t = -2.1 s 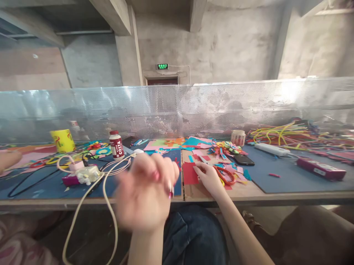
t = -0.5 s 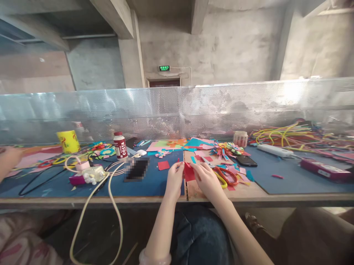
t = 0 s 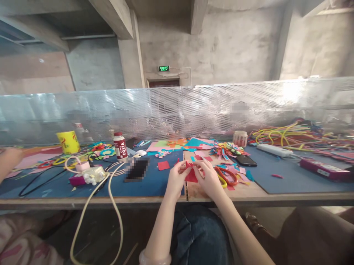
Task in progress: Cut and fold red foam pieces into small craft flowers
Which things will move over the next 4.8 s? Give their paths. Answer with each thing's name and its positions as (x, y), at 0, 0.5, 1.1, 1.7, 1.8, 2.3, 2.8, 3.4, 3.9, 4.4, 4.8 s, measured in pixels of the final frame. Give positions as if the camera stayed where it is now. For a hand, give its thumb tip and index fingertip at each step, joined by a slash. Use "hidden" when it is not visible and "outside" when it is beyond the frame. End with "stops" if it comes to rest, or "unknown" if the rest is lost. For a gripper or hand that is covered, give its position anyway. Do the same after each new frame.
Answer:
left hand: (192, 167)/(190, 161) (198, 171)/(195, 166) (197, 172)/(194, 169) stops
right hand: (195, 169)/(190, 166) (198, 166)/(193, 166) (199, 165)/(195, 166) (198, 164)/(195, 166) (198, 165)/(196, 166) (198, 165)/(196, 167) (198, 165)/(196, 166) (198, 165)/(196, 167) (197, 164)/(196, 166) (196, 163)/(196, 165) (198, 164)/(199, 167)

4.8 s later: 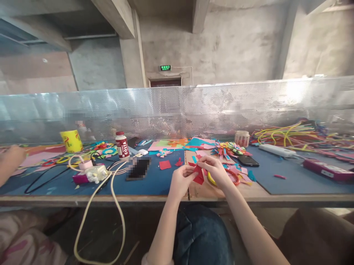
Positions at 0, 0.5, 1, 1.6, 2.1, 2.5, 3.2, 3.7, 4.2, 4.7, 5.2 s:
red foam square: (198, 174) (198, 175) (196, 173) (194, 172) (195, 172) (195, 174) (197, 176) (195, 175) (196, 171) (195, 169) (194, 167)
scissors with yellow and red handles: (228, 175) (228, 175) (228, 175) (228, 175) (228, 175) (228, 175) (228, 175) (228, 175) (228, 175) (215, 171) (215, 170)
left hand: (199, 174)/(197, 170) (199, 173)/(196, 171) (195, 171)/(192, 169) (192, 168)/(190, 167) (194, 169)/(193, 167) (194, 169)/(194, 167) (196, 172)/(196, 169) (194, 166)/(200, 164) (198, 173)/(199, 162) (193, 169)/(192, 168) (190, 167)/(191, 164)
right hand: (199, 163)/(200, 166) (200, 158)/(198, 164) (194, 171)/(197, 175) (197, 174)/(194, 173) (195, 172)/(197, 175) (195, 170)/(198, 173) (197, 167)/(198, 171) (201, 166)/(205, 170) (202, 165)/(199, 168) (215, 169)/(222, 175) (217, 170)/(224, 174)

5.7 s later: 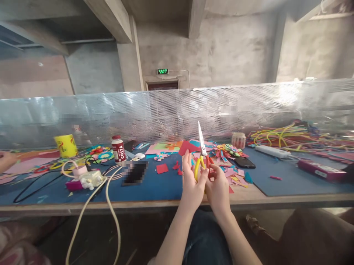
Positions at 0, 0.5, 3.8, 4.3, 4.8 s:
red foam square: (187, 148) (184, 145) (215, 165) stops
left hand: (206, 170)/(189, 152) (192, 176)/(186, 149) (212, 171)/(216, 161) stops

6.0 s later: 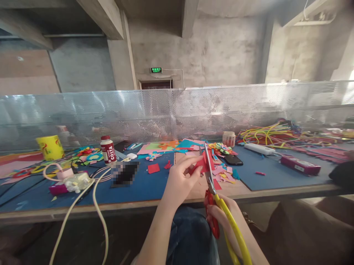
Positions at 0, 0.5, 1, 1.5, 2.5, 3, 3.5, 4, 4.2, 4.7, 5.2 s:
red foam square: (204, 163) (204, 164) (202, 164) (203, 165) (177, 167) (175, 167) (181, 168) (181, 171) (182, 172) (177, 172) (179, 172)
scissors with yellow and red handles: (214, 194) (214, 194) (215, 192) (217, 193) (205, 166) (203, 171) (210, 174) stops
left hand: (200, 168)/(205, 158) (200, 168)/(205, 159) (201, 166)/(205, 158) (205, 168)/(208, 159) (177, 168)/(174, 159) (175, 167)/(173, 166) (181, 173)/(181, 169) (177, 169)/(179, 169) (178, 170)/(180, 171) (173, 166)/(177, 169) (178, 170)/(179, 168)
right hand: (208, 206)/(206, 208) (208, 206)/(212, 212) (208, 198)/(214, 208) (209, 197)/(214, 206) (207, 172)/(210, 171) (201, 164)/(204, 168) (183, 170)/(183, 175) (183, 172)/(183, 176) (185, 171)/(181, 171) (183, 175)/(177, 168) (185, 175)/(179, 167)

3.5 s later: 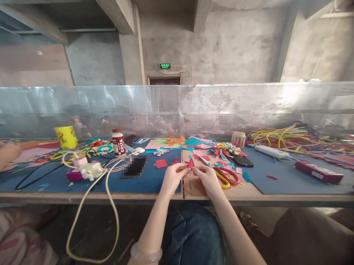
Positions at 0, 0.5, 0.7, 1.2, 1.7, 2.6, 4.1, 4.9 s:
left hand: (191, 169)/(190, 165) (187, 165)/(188, 166) (188, 166)/(190, 168) (183, 162)/(186, 166) (188, 167)/(188, 165) (190, 169)/(189, 167) stops
right hand: (192, 167)/(192, 172) (193, 169)/(192, 173) (194, 168)/(190, 167) (193, 171)/(186, 165) (195, 172)/(188, 164) (193, 170)/(191, 170) stops

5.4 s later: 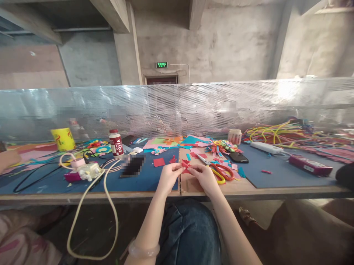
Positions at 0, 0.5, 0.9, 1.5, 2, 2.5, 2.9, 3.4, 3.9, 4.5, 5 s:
red foam square: (186, 166) (186, 167) (186, 167) (187, 167) (189, 170) (192, 175) (191, 172) (192, 174) (192, 174) (187, 167) (185, 165)
left hand: (186, 168)/(187, 164) (185, 167)/(185, 164) (185, 168)/(186, 165) (186, 168)/(187, 164) (190, 170)/(192, 166) (191, 172)/(194, 166) (190, 173)/(187, 158) (192, 173)/(186, 157) (192, 175)/(188, 159) (185, 166)/(183, 162) (183, 164)/(184, 161)

